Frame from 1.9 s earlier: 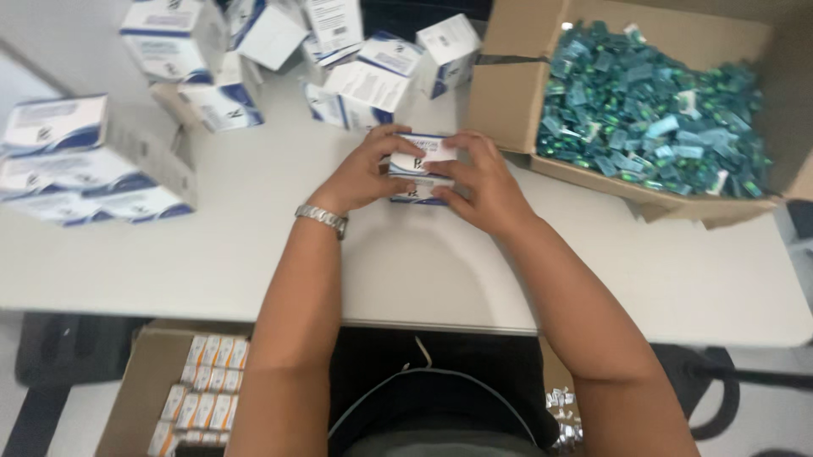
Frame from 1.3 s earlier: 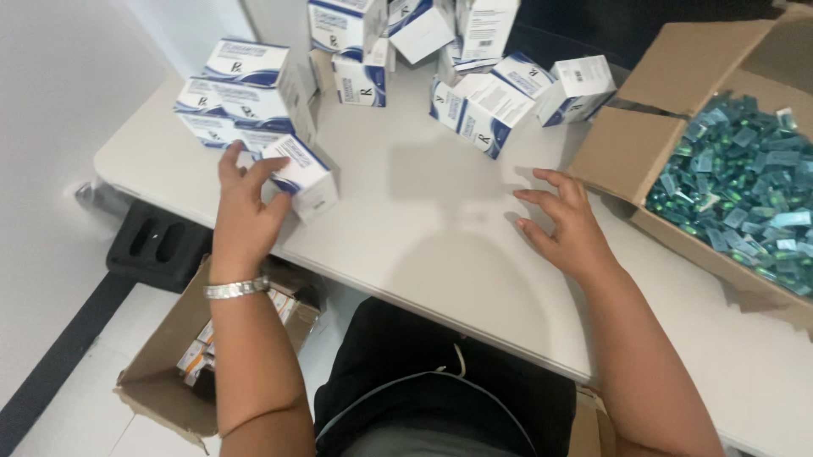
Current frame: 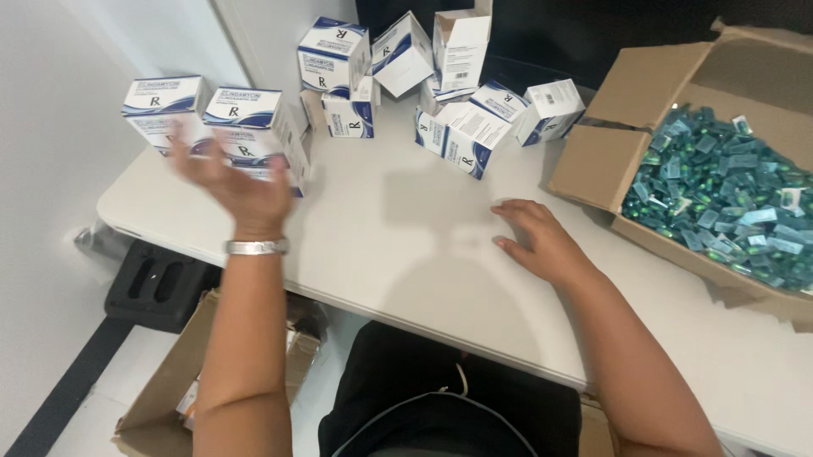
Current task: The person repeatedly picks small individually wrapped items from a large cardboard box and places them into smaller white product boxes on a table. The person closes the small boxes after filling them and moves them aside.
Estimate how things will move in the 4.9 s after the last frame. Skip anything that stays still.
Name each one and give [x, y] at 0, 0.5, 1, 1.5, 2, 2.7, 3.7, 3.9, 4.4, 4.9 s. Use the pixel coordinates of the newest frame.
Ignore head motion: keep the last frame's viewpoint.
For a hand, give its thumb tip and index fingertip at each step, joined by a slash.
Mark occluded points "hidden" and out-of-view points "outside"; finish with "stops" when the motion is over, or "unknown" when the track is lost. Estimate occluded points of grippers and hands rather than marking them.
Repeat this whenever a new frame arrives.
white and blue medicine box with open flaps: [474, 138] [474, 138] [526, 165] [522, 185] [516, 192] [421, 152] [492, 177] [498, 180] [502, 179] [510, 179]
left hand: [277, 150]/[209, 124] [496, 167]/[454, 103] [498, 182]/[524, 165] [519, 218]/[524, 172] [506, 210]/[498, 167] [388, 147]/[374, 138] [474, 213]/[483, 137] [503, 210]/[496, 130] [523, 199]/[531, 176] [511, 191]/[514, 186]
right hand: [499, 244]/[494, 214] [495, 250]/[490, 227] [563, 184]/[572, 164] [533, 200]/[552, 186] [558, 192]/[547, 204] [443, 159]/[439, 128] [635, 201]/[677, 161] [616, 222]/[660, 166] [611, 215]/[629, 167] [669, 191]/[680, 173]

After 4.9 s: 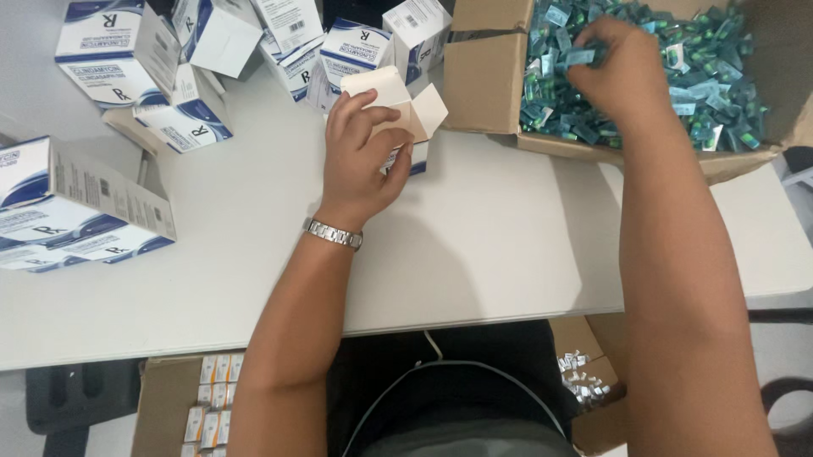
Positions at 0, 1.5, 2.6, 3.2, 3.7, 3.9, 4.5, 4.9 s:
white and blue medicine box with open flaps: [396, 131] [385, 115] stops
handful of teal wrapped capsules: [587, 57] [458, 189] [454, 195] [457, 202] stops
small bunch of teal wrapped capsules: hidden hidden hidden [431, 163] [431, 163] [430, 173] [437, 181] [417, 161]
left hand: [404, 143]/[404, 138] [432, 186]/[435, 157] [435, 186]/[433, 174] [424, 161]/[438, 149] [421, 160]/[437, 151] [423, 165]/[437, 157] [421, 139]/[451, 160] [414, 154]/[434, 135]
right hand: [577, 70]/[583, 46] [468, 161]/[440, 141] [455, 195]/[445, 173] [448, 158]/[449, 154] [452, 146]/[452, 145] [463, 134]/[460, 137] [449, 149]/[441, 138] [462, 150]/[457, 150]

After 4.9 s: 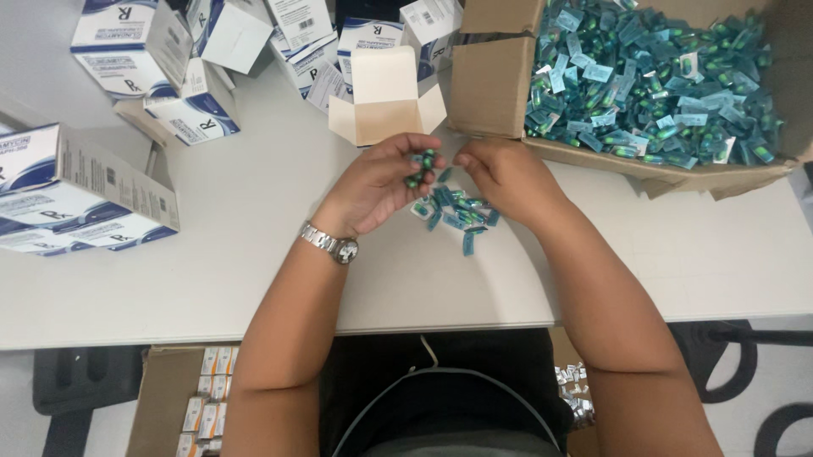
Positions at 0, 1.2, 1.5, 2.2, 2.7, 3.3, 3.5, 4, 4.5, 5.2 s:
small bunch of teal wrapped capsules: hidden hidden hidden [446, 184] [438, 187] [438, 190] [441, 189] [438, 179] [401, 161] hidden
left hand: [418, 162]/[438, 143] [383, 134]/[400, 117] [399, 142]/[414, 125] [422, 187]/[432, 168] [417, 201]/[421, 187] [428, 187]/[431, 169] [432, 178]/[434, 168] [412, 148]/[454, 158] [392, 131]/[409, 132] [400, 117]/[405, 106]
right hand: [466, 159]/[461, 159] [450, 188]/[439, 173] [438, 235]/[422, 199] [446, 179]/[444, 173] [455, 151]/[434, 161] [448, 153]/[423, 171] [450, 148]/[423, 170] [459, 150]/[433, 153] [456, 173]/[450, 163] [459, 190]/[447, 173]

